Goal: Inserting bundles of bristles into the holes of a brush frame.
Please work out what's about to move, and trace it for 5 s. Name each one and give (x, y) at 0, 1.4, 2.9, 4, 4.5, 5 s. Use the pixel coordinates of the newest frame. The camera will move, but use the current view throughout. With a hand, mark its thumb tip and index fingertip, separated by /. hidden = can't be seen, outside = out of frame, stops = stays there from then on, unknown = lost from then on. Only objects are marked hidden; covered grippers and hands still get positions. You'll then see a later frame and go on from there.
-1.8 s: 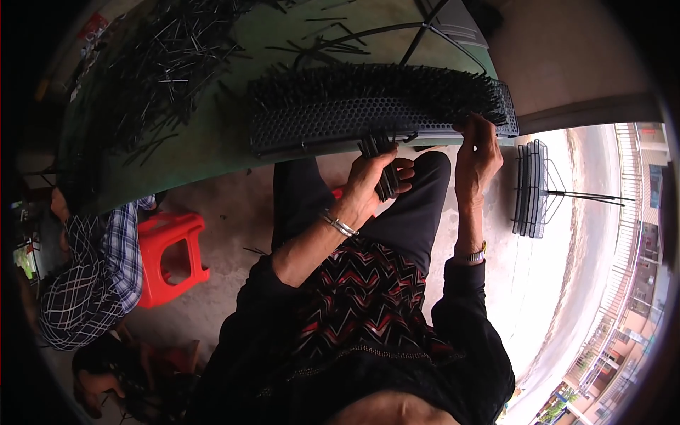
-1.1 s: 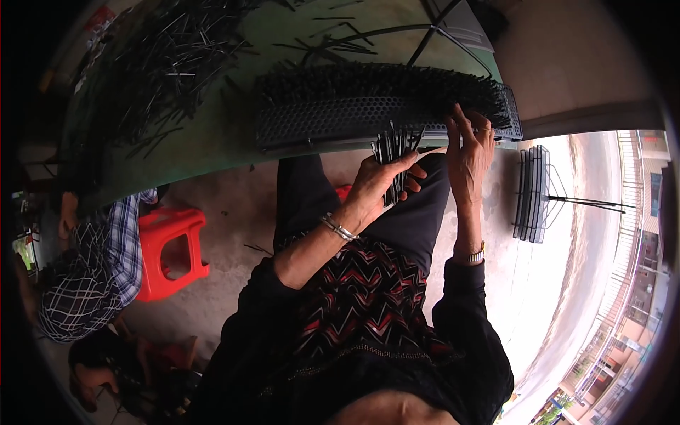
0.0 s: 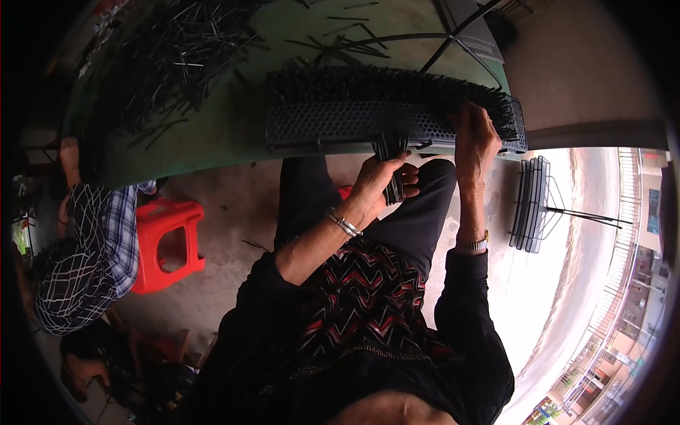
bundle of black bristles: (392, 167) (400, 168) (394, 170) (399, 177) stops
left hand: (405, 152)/(408, 159) (420, 161)/(424, 167) (409, 158)/(414, 163) (422, 168)/(425, 174) (426, 176)/(430, 182) (429, 170)/(433, 172)
right hand: (466, 108)/(464, 102) (436, 144)/(431, 143) (462, 118)/(460, 113) (433, 151)/(430, 148) (443, 158)/(439, 159) (462, 154)/(458, 151)

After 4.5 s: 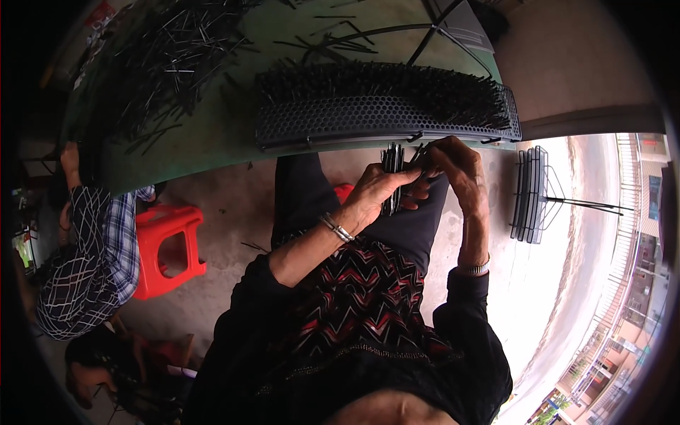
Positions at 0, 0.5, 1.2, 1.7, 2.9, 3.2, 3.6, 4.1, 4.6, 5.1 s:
bundle of black bristles: (393, 173) (395, 169) (390, 167) (390, 168) (386, 167) (387, 158) stops
left hand: (418, 168)/(422, 174) (420, 161)/(426, 164) (409, 152)/(415, 160) (405, 144)/(417, 159) (407, 150)/(414, 161) (403, 139)/(408, 148) (403, 144)/(408, 145) (391, 139)/(402, 147) stops
right hand: (434, 149)/(431, 150) (454, 144)/(450, 141) (465, 116)/(465, 112) (448, 113)/(447, 105) (426, 138)/(423, 136) (459, 104)/(458, 100) (453, 98)/(455, 95) (450, 93)/(450, 88) (441, 95)/(440, 90) (434, 93)/(433, 86)

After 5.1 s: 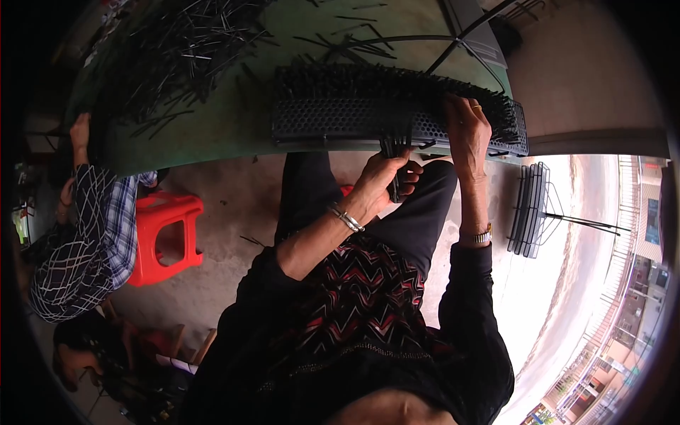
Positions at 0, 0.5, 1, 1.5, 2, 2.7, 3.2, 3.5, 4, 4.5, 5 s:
bundle of black bristles: (396, 165) (397, 163) (403, 169) (398, 167) (395, 167) (396, 167) (399, 169) (399, 168) (396, 166) (396, 166) (384, 158)
left hand: (408, 147)/(413, 155) (414, 150)/(419, 156) (420, 165)/(426, 175) (417, 161)/(422, 169) (405, 155)/(414, 157) (413, 154)/(415, 165) (418, 154)/(424, 165) (417, 158)/(424, 170) (414, 155)/(419, 170) (414, 156)/(415, 170) (401, 141)/(406, 156)
right hand: (450, 102)/(449, 96) (445, 121)/(449, 111) (439, 147)/(430, 143) (454, 143)/(447, 142) (472, 124)/(471, 120) (452, 119)/(455, 107) (436, 137)/(431, 132) (432, 148)/(427, 151) (429, 146)/(425, 150) (434, 142)/(426, 150) (467, 133)/(459, 132)

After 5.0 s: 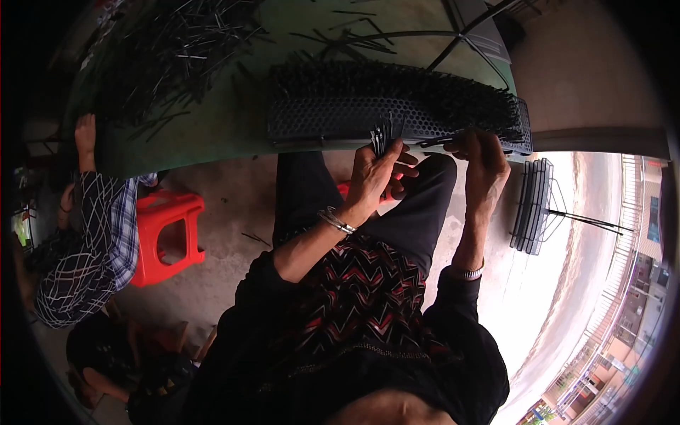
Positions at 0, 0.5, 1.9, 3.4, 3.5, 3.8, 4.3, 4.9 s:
bundle of black bristles: (385, 157) (389, 165) (390, 167) (392, 165) (392, 165) (394, 165) (401, 171) (393, 167)
left hand: (402, 140)/(407, 156) (400, 148)/(410, 150) (409, 151)/(416, 157) (404, 149)/(416, 153) (405, 149)/(417, 153) (409, 149)/(421, 156) (421, 167)/(432, 173) (405, 145)/(416, 152)
right hand: (470, 133)/(462, 132) (465, 106)/(464, 100) (439, 111)/(446, 91) (461, 114)/(460, 110) (459, 114)/(457, 109) (450, 109)/(450, 100) (438, 145)/(433, 145) (481, 131)/(479, 125)

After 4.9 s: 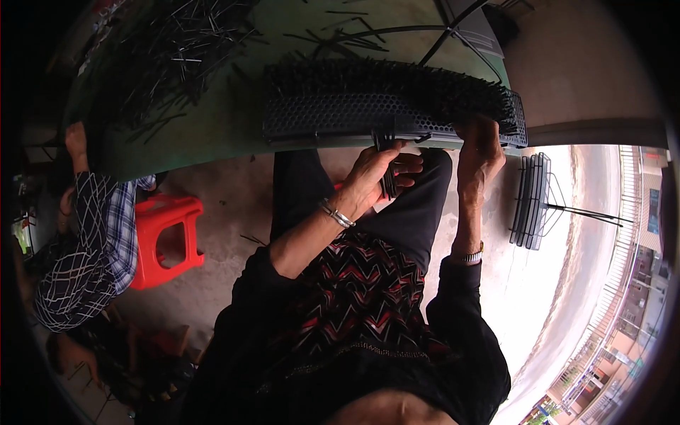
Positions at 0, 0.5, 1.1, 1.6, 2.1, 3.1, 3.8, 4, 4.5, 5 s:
left hand: (398, 140)/(409, 146) (406, 151)/(417, 159) (408, 147)/(422, 163) (412, 154)/(420, 167) (407, 138)/(410, 147) (395, 146)/(404, 150) (400, 142)/(402, 151) (400, 143)/(405, 153) (404, 156)/(407, 176) (392, 139)/(398, 147)
right hand: (474, 123)/(471, 117) (457, 116)/(456, 110) (449, 118)/(450, 105) (425, 139)/(420, 139) (457, 100)/(453, 95) (446, 97)/(442, 90) (431, 99)/(435, 86) (412, 131)/(410, 134) (422, 136)/(415, 136) (471, 117)/(468, 115)

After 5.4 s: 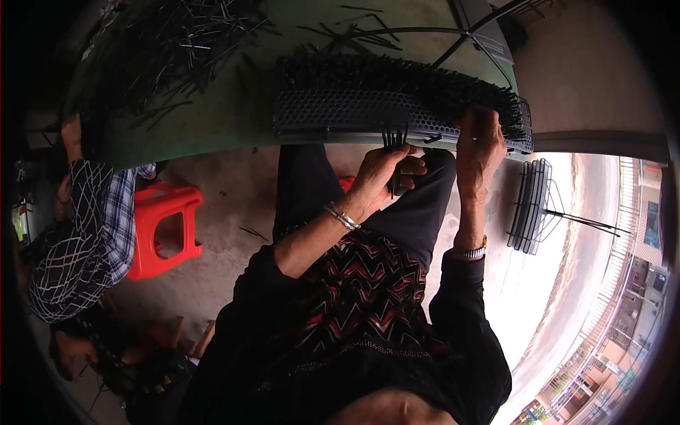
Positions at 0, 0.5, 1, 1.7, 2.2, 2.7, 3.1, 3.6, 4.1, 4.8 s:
left hand: (405, 145)/(417, 151) (405, 145)/(416, 151) (405, 148)/(418, 151) (409, 145)/(421, 155) (416, 149)/(422, 160) (421, 154)/(429, 164) (411, 140)/(420, 154) (404, 142)/(413, 149) (403, 136)/(414, 147) (399, 138)/(412, 143)
right hand: (471, 113)/(474, 111) (467, 107)/(469, 108) (470, 104)/(471, 104) (449, 100)/(448, 93) (452, 106)/(462, 91) (427, 144)/(423, 141) (441, 131)/(437, 132) (457, 97)/(457, 93) (455, 95)/(454, 91) (440, 95)/(443, 89)

